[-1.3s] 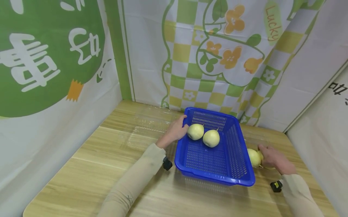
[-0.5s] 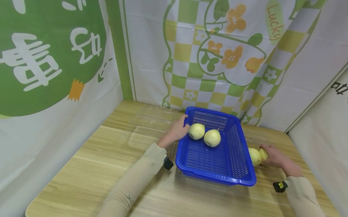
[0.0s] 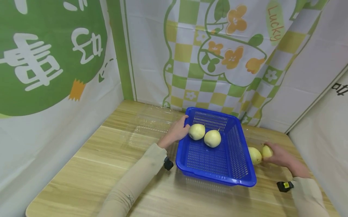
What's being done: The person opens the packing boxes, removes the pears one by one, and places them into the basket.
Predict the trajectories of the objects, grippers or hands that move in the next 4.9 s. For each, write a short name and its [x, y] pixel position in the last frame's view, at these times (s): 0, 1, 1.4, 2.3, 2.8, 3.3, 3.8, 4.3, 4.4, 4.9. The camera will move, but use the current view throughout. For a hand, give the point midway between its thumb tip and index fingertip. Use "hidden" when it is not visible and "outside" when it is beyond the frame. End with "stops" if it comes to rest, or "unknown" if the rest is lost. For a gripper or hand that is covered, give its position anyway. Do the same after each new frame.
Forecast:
pale yellow pear: [267, 152] [268, 139] [260, 135] [236, 128] [222, 129] [210, 138] [202, 146] [199, 150] [199, 149] [204, 152]
right hand: [256, 151] [255, 136] [246, 134] [223, 128] [211, 131] [201, 138] [192, 147] [187, 149] stops

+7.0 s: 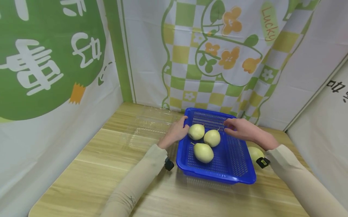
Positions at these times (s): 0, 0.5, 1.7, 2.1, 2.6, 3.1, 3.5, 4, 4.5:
right hand: [218, 128] [230, 126] [240, 141] [238, 146] [234, 149] [237, 153] [236, 152] [236, 151] [240, 150]

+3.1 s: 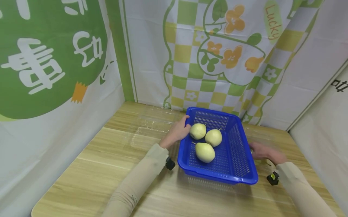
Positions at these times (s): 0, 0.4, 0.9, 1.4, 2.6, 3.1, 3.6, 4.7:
darker yellow-green pear: [259, 157] [260, 157] [260, 157] [262, 154] [262, 140] [256, 137] [248, 135] [229, 145]
right hand: [239, 153] [238, 152] [238, 151] [242, 150] [241, 135] [235, 133] [228, 132] [212, 143]

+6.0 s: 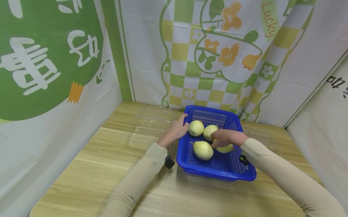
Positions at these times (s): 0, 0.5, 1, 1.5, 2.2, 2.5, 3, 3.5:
right hand: [208, 143] [210, 146] [210, 144] [210, 139] [211, 134] [212, 133] [214, 130] unknown

